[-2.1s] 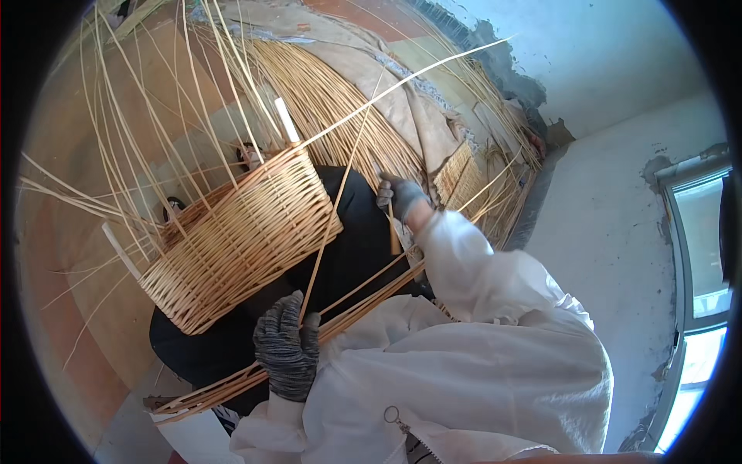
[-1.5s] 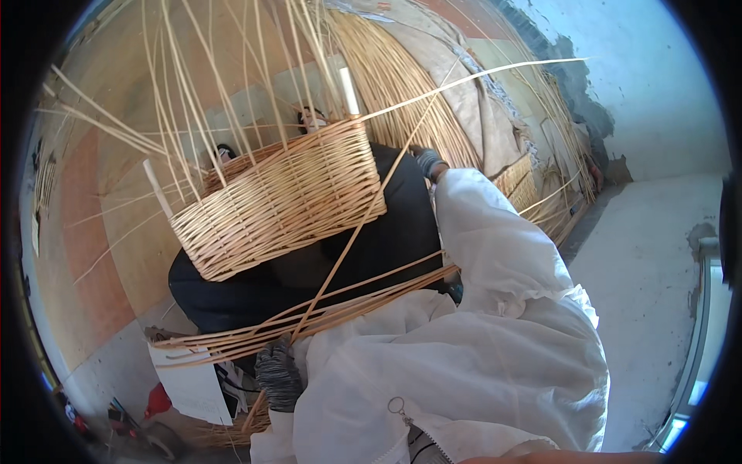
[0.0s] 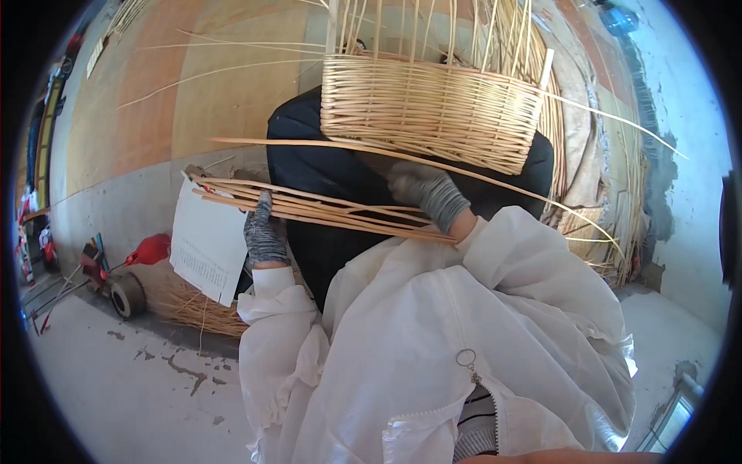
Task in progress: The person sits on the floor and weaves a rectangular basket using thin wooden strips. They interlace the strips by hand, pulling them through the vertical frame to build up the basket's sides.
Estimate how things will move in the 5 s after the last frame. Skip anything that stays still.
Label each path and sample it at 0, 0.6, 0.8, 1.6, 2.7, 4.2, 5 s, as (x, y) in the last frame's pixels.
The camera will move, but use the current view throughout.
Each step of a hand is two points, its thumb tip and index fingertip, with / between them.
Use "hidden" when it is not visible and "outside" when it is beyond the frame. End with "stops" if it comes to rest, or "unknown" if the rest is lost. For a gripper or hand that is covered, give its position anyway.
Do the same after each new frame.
rectangular wicker basket: (429, 110) (429, 110) (429, 110) (410, 118) (434, 110) stops
purple-handled pruning shears: hidden hidden hidden (533, 191) (533, 191) (564, 105) (587, 283)
bundle of wicker strips: (330, 215) (421, 253) stops
crooked wicker strip: (359, 208) (487, 197) (569, 132) (506, 83) (518, 40) (480, 30) outside
left hand: (265, 197)/(262, 192) (300, 195)/(313, 165) (305, 133)/(312, 120) (346, 78)/(342, 69) (517, 54)/(513, 50) (486, 36)/(486, 30) (461, 71)/(454, 58)
right hand: (403, 185)/(395, 177) (534, 209)/(532, 204) (590, 145)/(590, 139) (494, 71)/(486, 73) (517, 250)/(518, 248) (527, 128)/(547, 114) (572, 270)/(569, 273)

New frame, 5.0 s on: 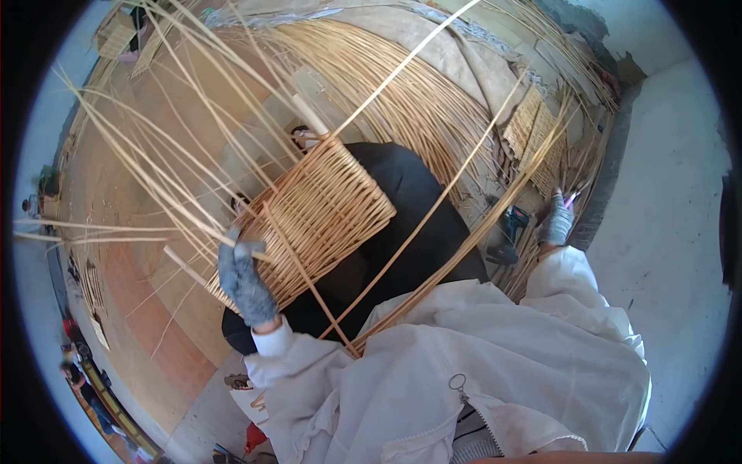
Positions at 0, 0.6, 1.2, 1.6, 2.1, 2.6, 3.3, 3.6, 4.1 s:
rectangular wicker basket: (313, 220) (313, 220) (313, 220) (313, 220) (313, 220) (313, 220) (313, 220) (316, 231) (312, 235)
long thin wicker strip: (423, 223) (423, 223) (423, 223) (423, 223) (423, 223) (423, 223) (384, 250) (360, 148) (330, 162)
crooked wicker strip: (185, 209) (498, 197) hidden hidden hidden hidden hidden hidden hidden
short wicker offcut: (311, 284) (311, 284) (251, 285) (238, 386) (264, 387) outside hidden hidden hidden
left hand: (244, 243)/(239, 227) (422, 262)/(419, 254) (287, 312)/(290, 301) (244, 380)/(239, 370) (293, 392)/(290, 374) outside (300, 343)/(299, 332) (235, 275)/(222, 266) (229, 260)/(217, 247)
right hand: (546, 193)/(546, 197) (496, 219)/(484, 187) (411, 140)/(412, 136) (341, 321)/(329, 308) (339, 382)/(342, 377) (322, 342)/(300, 334) (366, 327)/(339, 291) (319, 173)/(316, 170) (316, 164)/(313, 170)

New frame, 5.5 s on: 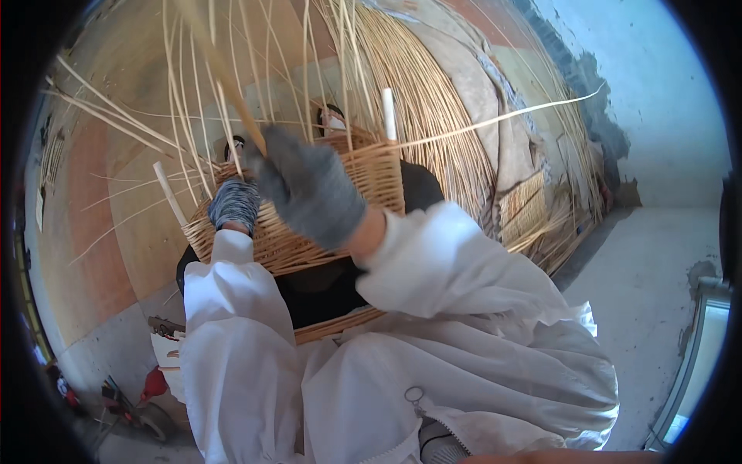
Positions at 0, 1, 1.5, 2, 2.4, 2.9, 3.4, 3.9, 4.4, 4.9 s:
rectangular wicker basket: (313, 220) (312, 201) (312, 205) (304, 205) (304, 205) (305, 216) (298, 216) (299, 217) (323, 208) (317, 208)
bundle of wicker strips: (342, 322) (342, 322) (342, 322) (351, 303) (337, 330) stops
long thin wicker strip: (243, 110) (356, 65) (465, 129) (470, 116) (470, 116) (470, 116) (470, 116) (470, 116) hidden hidden
long thin wicker strip: hidden hidden hidden hidden (425, 381) (334, 159) (278, 165) (285, 147) (291, 124) (322, 135)
left hand: (267, 171)/(248, 182) (331, 148)/(320, 159) (355, 139)/(320, 143) (297, 333)/(295, 319) (268, 350)/(269, 332) (180, 219)/(193, 214) (189, 225)/(202, 216) (188, 226)/(193, 217) (250, 206)/(244, 205) (251, 187)/(241, 201)
right hand: (348, 125)/(340, 128) (370, 46)/(373, 26) (455, 100)/(446, 104) (395, 299)/(390, 288) (493, 343)/(463, 343) (360, 142)/(352, 148) (332, 162)/(328, 166) (320, 148)/(320, 160) (284, 138)/(288, 134) (313, 141)/(315, 151)

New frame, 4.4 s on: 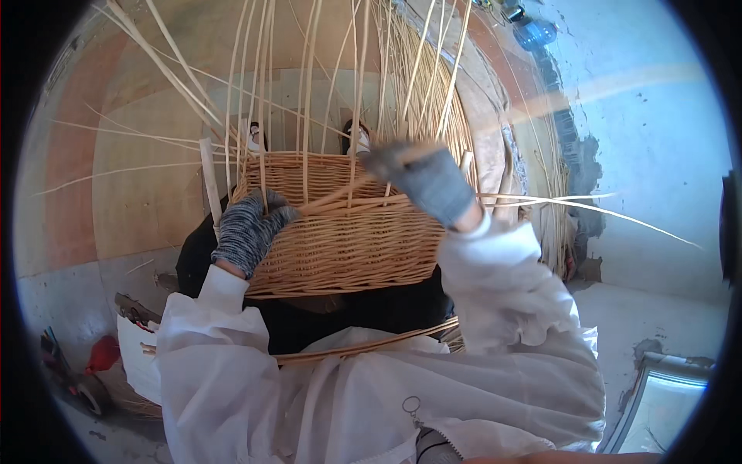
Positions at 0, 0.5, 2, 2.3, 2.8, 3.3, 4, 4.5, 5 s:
rectangular wicker basket: (342, 230) (333, 228) (349, 228) (330, 216) (345, 232) (335, 230) (337, 245) (346, 241) (346, 241)
long thin wicker strip: (400, 160) (419, 181) (495, 153) (432, 157) (521, 187) (501, 210) (516, 203) hidden hidden
left hand: (283, 214)/(272, 209) (287, 193)/(267, 203) (361, 181)/(342, 191) (349, 179)/(324, 176) (428, 185)/(415, 182) (432, 230)/(429, 182) (326, 203)/(259, 187) (170, 350)/(156, 327) (169, 351)/(164, 339)
right hand: (361, 161)/(364, 157) (390, 175)/(382, 183) (489, 146)/(492, 117) (475, 202)/(467, 194) (508, 170)/(515, 170) (458, 199)/(461, 193) (378, 221)/(399, 215) (339, 341)/(337, 314) (346, 374)/(343, 365)

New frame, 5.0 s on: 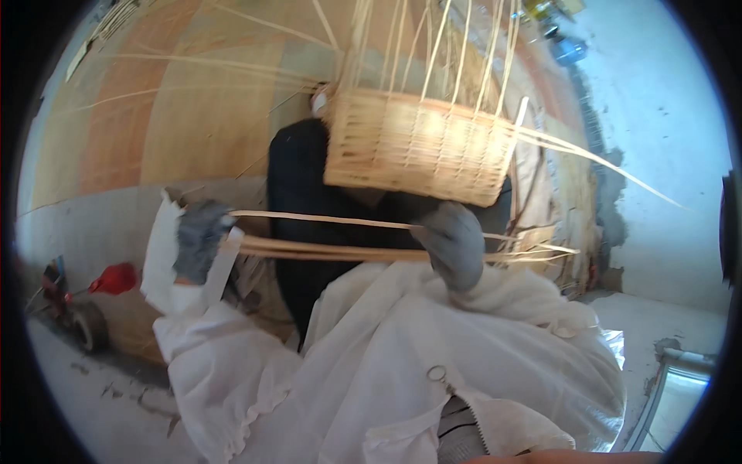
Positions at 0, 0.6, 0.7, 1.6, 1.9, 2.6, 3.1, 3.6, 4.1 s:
rectangular wicker basket: (417, 148) (413, 140) (415, 142) (399, 124) (394, 132) (413, 138) (388, 137) (413, 142) (417, 145)
long thin wicker strip: (388, 224) (445, 29) (436, 29) (392, 175) (426, 80) (446, 110) (422, 26) (443, 109) (476, 88)
left hand: (224, 219)/(223, 208) (339, 93)/(345, 87) (347, 100)/(354, 92) (335, 34)/(368, 60) (323, 36)/(367, 64) (348, 104)/(347, 96) (350, 108)/(347, 106) (355, 112)/(348, 107) (357, 107)/(343, 108)
right hand: (416, 246)/(415, 234) (365, 39)/(354, 34) (351, 50)/(335, 47) (351, 135)/(349, 129) (431, 81)/(421, 86) (419, 106)/(410, 106) (405, 28)/(403, 19) (395, 110)/(394, 110) (386, 95)/(394, 95)

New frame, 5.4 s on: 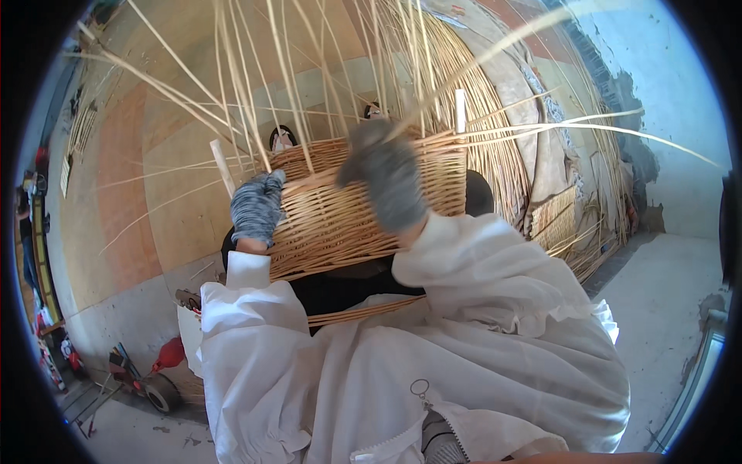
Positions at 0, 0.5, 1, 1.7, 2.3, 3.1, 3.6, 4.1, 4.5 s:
rectangular wicker basket: (348, 209) (352, 205) (338, 207) (381, 208) (374, 198) (361, 218) (357, 245) (347, 236) (353, 213)
long thin wicker strip: (406, 122) (428, 126) (353, 91) (483, 115) (431, 73) (530, 110) hidden hidden hidden
left hand: (278, 179)/(273, 184) (320, 162)/(305, 144) (320, 167)/(309, 171) (321, 129)/(311, 103) (370, 147)/(366, 141) (197, 211)/(215, 207) (255, 326)/(226, 292) (286, 235)/(260, 213) (296, 216)/(279, 205)
right hand: (388, 125)/(373, 138) (395, 134)/(388, 128) (362, 73)/(365, 48) (450, 106)/(436, 115) (445, 54)/(447, 38) (436, 161)/(444, 155) (395, 301)/(412, 249) (415, 189)/(413, 177) (406, 164)/(408, 159)

